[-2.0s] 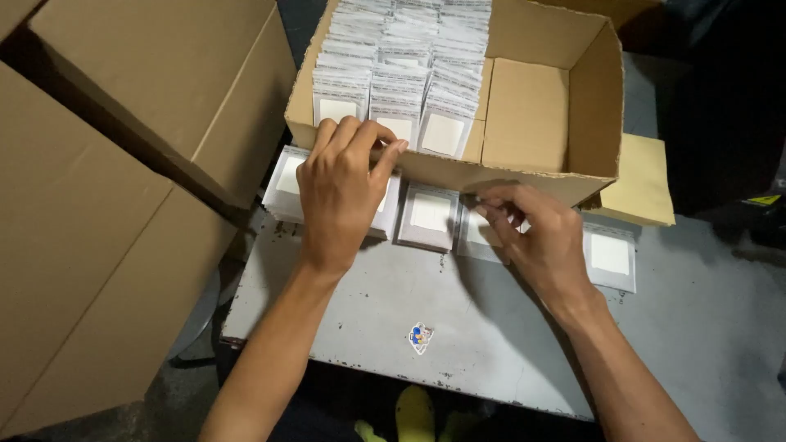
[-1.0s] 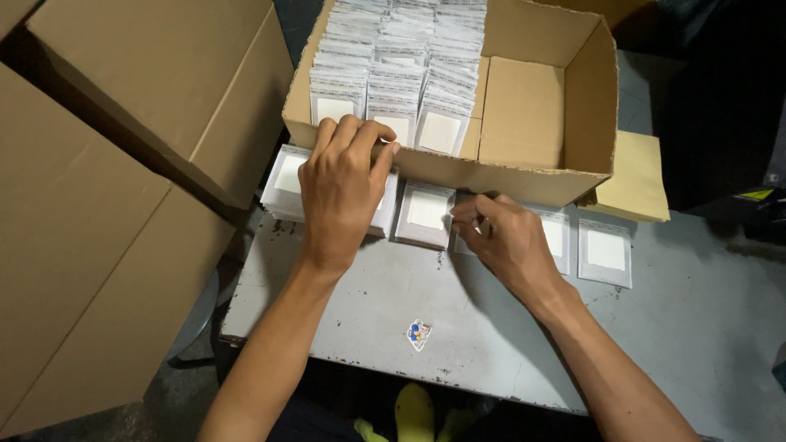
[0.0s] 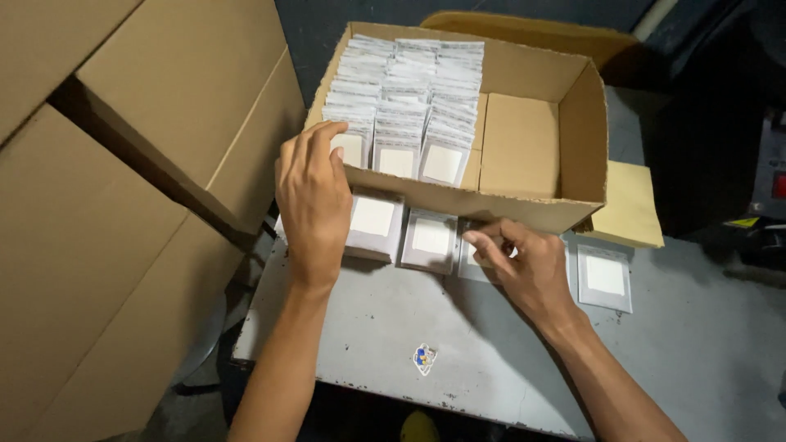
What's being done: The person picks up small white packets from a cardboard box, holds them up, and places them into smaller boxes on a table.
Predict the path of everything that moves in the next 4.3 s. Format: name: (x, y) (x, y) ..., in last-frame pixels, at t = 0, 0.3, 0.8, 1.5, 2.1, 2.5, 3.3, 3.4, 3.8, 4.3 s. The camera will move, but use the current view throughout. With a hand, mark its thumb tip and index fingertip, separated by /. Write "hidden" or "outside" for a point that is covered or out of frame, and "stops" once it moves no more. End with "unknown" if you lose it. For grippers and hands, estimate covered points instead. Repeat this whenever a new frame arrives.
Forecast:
small bunch of white packets: (395, 161) (395, 161) (395, 161) (395, 161) (395, 161) (386, 163) (391, 143) (393, 140) (421, 132) (484, 196)
left hand: (335, 153)/(346, 127) (346, 158)/(353, 139) (348, 162)/(355, 145) (350, 165)/(350, 145) (333, 163)/(329, 131) (331, 165)/(326, 136) (333, 165)/(329, 139) (337, 163)/(331, 139) (389, 177)/(367, 162) (462, 231)/(445, 208)
right hand: (465, 238)/(473, 245) (487, 203)/(490, 214) (417, 114)/(403, 99) (404, 107)/(402, 100) (379, 152)/(386, 138) (398, 176)/(391, 138) (398, 144)/(400, 103) (406, 132)/(402, 92) (393, 134)/(420, 118) (466, 202)/(484, 189)

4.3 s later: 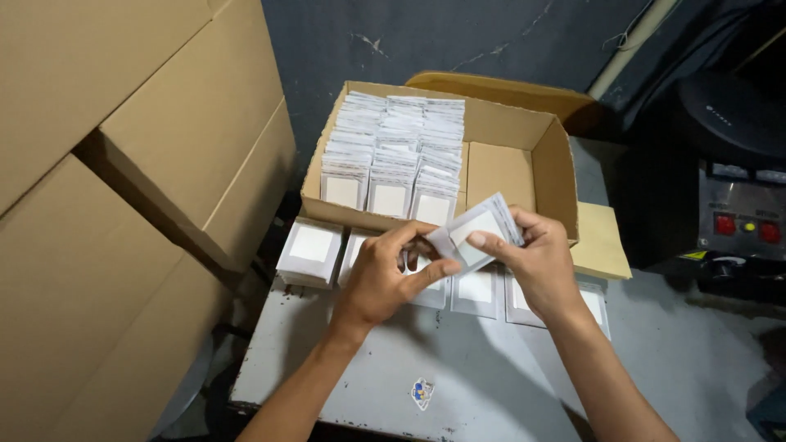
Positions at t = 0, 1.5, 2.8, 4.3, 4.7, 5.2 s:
small bunch of white packets: (476, 233) (481, 257) (460, 247) (465, 285) (465, 288) (458, 279)
left hand: (460, 265)/(443, 245) (471, 271)/(446, 280) (466, 261)/(437, 276) (457, 254)/(452, 270) (458, 259)/(456, 274) (441, 245)/(444, 267)
right hand: (461, 239)/(476, 227) (471, 275)/(482, 251) (486, 260)/(484, 251) (479, 255)/(473, 261) (469, 261)/(467, 260) (485, 250)/(474, 255)

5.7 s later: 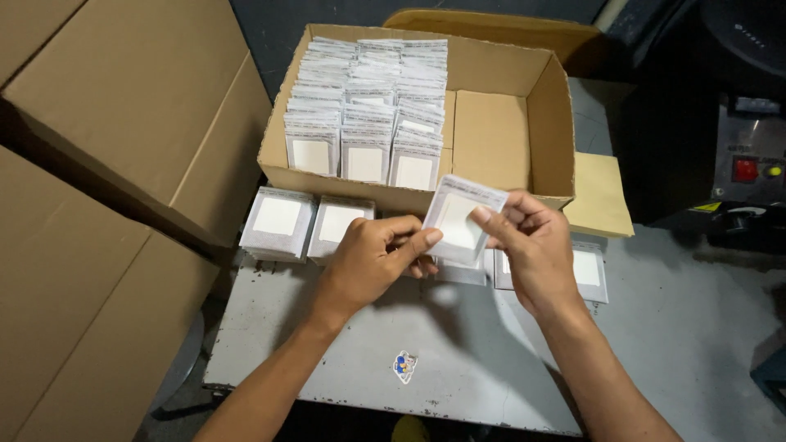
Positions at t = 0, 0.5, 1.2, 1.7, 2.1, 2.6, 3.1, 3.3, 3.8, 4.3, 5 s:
small bunch of white packets: (463, 221) (484, 217) (453, 213) (468, 217) (480, 221) (452, 232) (438, 212) (436, 212) (433, 214) (452, 228) (433, 206)
left hand: (442, 232)/(430, 261) (437, 226)/(440, 258) (435, 223)/(426, 230) (451, 242)/(440, 251) (456, 254)/(449, 274) (451, 245)/(428, 258) (425, 217)/(413, 242) (421, 213)/(410, 241) (415, 214)/(407, 241) (436, 225)/(416, 248) (424, 207)/(407, 235)
right hand: (479, 210)/(483, 206) (481, 234)/(489, 206) (471, 230)/(475, 187) (485, 213)/(493, 194) (494, 207)/(503, 187) (456, 231)/(466, 189) (457, 227)/(454, 206) (467, 212)/(453, 209) (451, 229)/(454, 215) (435, 249)/(443, 232) (458, 226)/(462, 198)

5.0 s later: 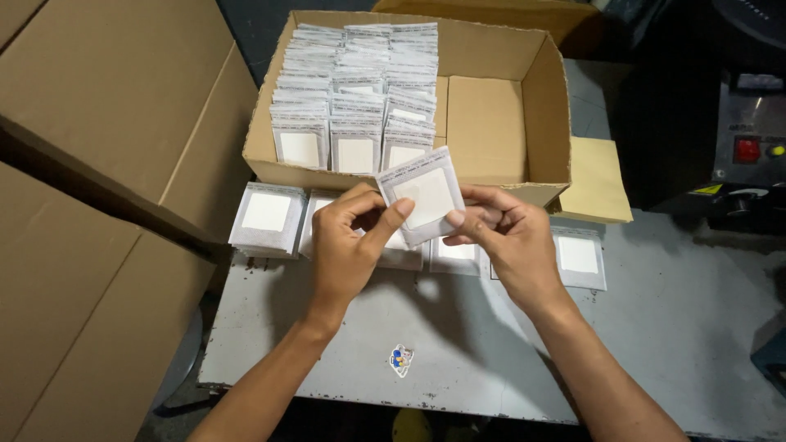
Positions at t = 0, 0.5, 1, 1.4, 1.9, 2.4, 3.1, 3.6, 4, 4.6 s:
small bunch of white packets: (422, 196) (421, 197) (434, 200) (423, 191) (439, 223) (438, 242) (444, 230) (447, 238) (442, 213) (471, 190)
left hand: (412, 197)/(396, 227) (415, 204)/(401, 228) (425, 209)/(409, 228) (408, 197)/(402, 220) (438, 221)/(420, 230) (424, 216)/(423, 225) (430, 227)/(420, 235) (406, 203)/(417, 232) (424, 217)/(415, 231) (436, 230)/(435, 241)
right hand: (449, 216)/(453, 187) (465, 203)/(460, 176) (432, 244)/(450, 189) (455, 211)/(438, 193) (446, 219)/(452, 191) (452, 218)/(452, 214) (470, 191)/(458, 197) (472, 192)/(453, 195) (446, 220)/(457, 186) (472, 196)/(487, 171)

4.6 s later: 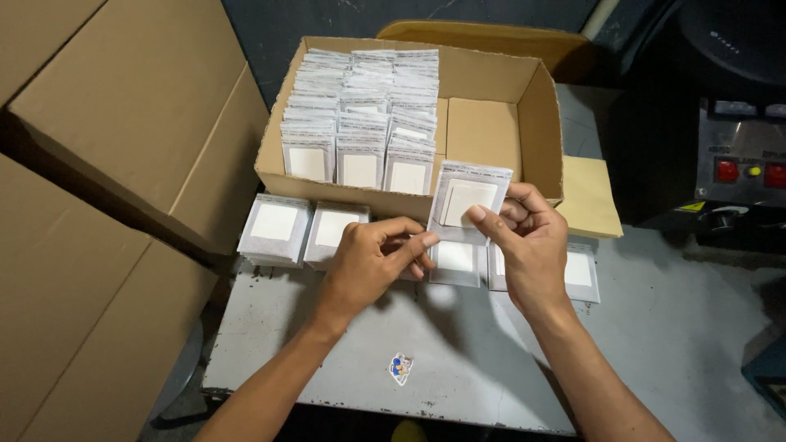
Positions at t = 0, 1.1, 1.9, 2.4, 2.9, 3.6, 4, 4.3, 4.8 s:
small bunch of white packets: (469, 203) (468, 205) (441, 227) (441, 226) (436, 229) (437, 219) (460, 197) (452, 252) (443, 260)
left hand: (437, 239)/(435, 250) (428, 232)/(429, 237) (415, 215)/(405, 245) (416, 215)/(409, 248) (408, 216)/(407, 243) (429, 228)/(421, 226) (433, 241)/(424, 222) (408, 219)/(426, 199) (429, 242)/(424, 202)
right hand: (470, 209)/(484, 185) (470, 209)/(482, 185) (436, 244)/(448, 206) (436, 244)/(448, 204) (441, 237)/(446, 207) (435, 242)/(447, 211) (465, 215)/(473, 194) (447, 254)/(459, 238) (447, 235)/(454, 191)

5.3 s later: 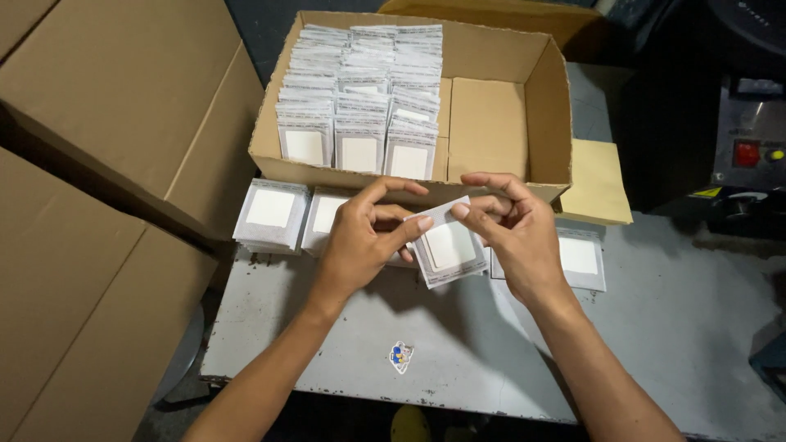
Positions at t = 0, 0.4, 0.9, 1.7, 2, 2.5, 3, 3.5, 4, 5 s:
small bunch of white packets: (448, 243) (450, 245) (439, 210) (444, 206) (463, 216) (432, 190) (436, 187) (443, 190) (449, 193) (436, 205)
left hand: (430, 222)/(427, 193) (430, 223)/(427, 196) (414, 205)/(404, 176) (432, 223)/(426, 197) (401, 196)/(427, 197) (413, 200)/(391, 161) (427, 216)/(414, 188) (423, 215)/(416, 191) (422, 217)/(415, 188) (407, 201)/(395, 166)
right hand: (456, 210)/(468, 177) (463, 203)/(471, 179) (448, 222)/(464, 171) (444, 227)/(456, 185) (458, 225)/(464, 208) (520, 183)/(447, 185) (441, 227)/(458, 177) (454, 208)/(467, 177) (469, 200)/(470, 185) (459, 203)/(458, 197)

